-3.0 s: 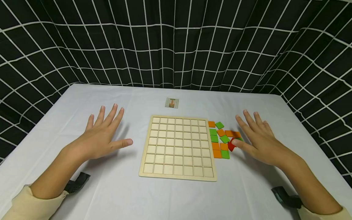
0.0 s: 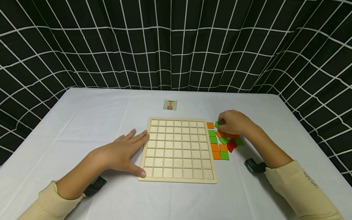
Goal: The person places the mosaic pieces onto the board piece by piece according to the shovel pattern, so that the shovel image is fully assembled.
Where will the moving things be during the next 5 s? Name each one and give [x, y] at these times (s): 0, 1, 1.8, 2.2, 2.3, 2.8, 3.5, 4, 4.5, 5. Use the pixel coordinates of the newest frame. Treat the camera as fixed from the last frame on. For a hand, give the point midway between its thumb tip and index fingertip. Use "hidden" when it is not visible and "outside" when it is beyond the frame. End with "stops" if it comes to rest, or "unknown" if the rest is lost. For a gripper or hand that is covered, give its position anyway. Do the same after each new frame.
green square mosaic tile: [217, 124] [210, 123] [195, 123] [190, 122] [188, 122] [181, 122] [174, 122] [171, 122] stops
right hand: [222, 127] [215, 125] [200, 125] [195, 125] [194, 125] [187, 124] [181, 124] [177, 125] stops

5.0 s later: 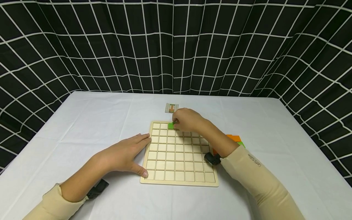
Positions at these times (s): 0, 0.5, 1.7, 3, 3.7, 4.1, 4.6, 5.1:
green square mosaic tile: [213, 137] [213, 137] [213, 136] [210, 133] [205, 129] [201, 128] [198, 126] [195, 127]
right hand: [177, 126] [192, 126] [218, 139] [215, 137] [210, 133] [207, 131] [204, 129] [201, 129]

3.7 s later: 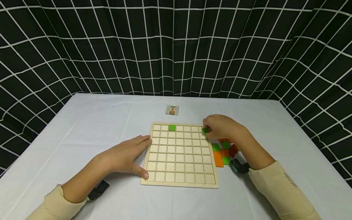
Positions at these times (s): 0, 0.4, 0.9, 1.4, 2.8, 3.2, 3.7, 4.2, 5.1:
green square mosaic tile: [205, 131] [201, 129] [198, 128] [195, 128] [188, 128] [184, 127] [182, 127] [178, 128] [179, 128]
right hand: [211, 135] [207, 132] [204, 131] [201, 130] [193, 130] [190, 130] [188, 130] [185, 130] [186, 133]

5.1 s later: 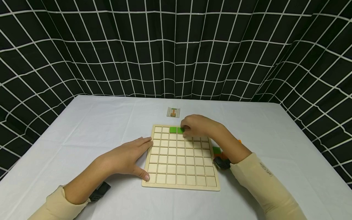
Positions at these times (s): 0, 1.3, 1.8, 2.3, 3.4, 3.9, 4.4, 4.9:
green square mosaic tile: [217, 150] [215, 149] [216, 147] [216, 146] [212, 143] [207, 139] [202, 136] [198, 133]
right hand: [187, 135] [220, 150] [220, 150] [220, 150] [218, 145] [212, 141] [207, 139] [203, 136]

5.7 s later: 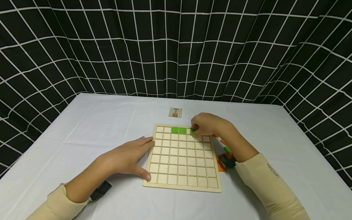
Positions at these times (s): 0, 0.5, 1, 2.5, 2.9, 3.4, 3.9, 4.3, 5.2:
orange square mosaic tile: [215, 136] hidden hidden [215, 134] [214, 134] [215, 134] [214, 134] [212, 133] [203, 132]
right hand: [198, 134] [194, 133] [194, 133] [220, 138] [219, 138] [220, 137] [219, 137] [217, 136] [209, 136]

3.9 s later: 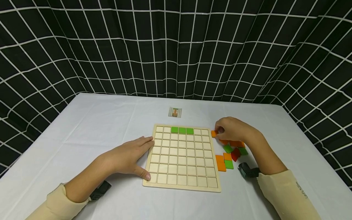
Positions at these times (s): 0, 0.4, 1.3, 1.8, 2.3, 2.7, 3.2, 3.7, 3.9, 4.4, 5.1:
orange square mosaic tile: [214, 134] [212, 133] [203, 132] [196, 133] [191, 133] [186, 134] [183, 136] stops
right hand: [219, 137] [217, 136] [208, 135] [203, 135] [197, 136] [192, 137] [190, 137] [188, 138] [187, 138] [187, 138] [198, 140]

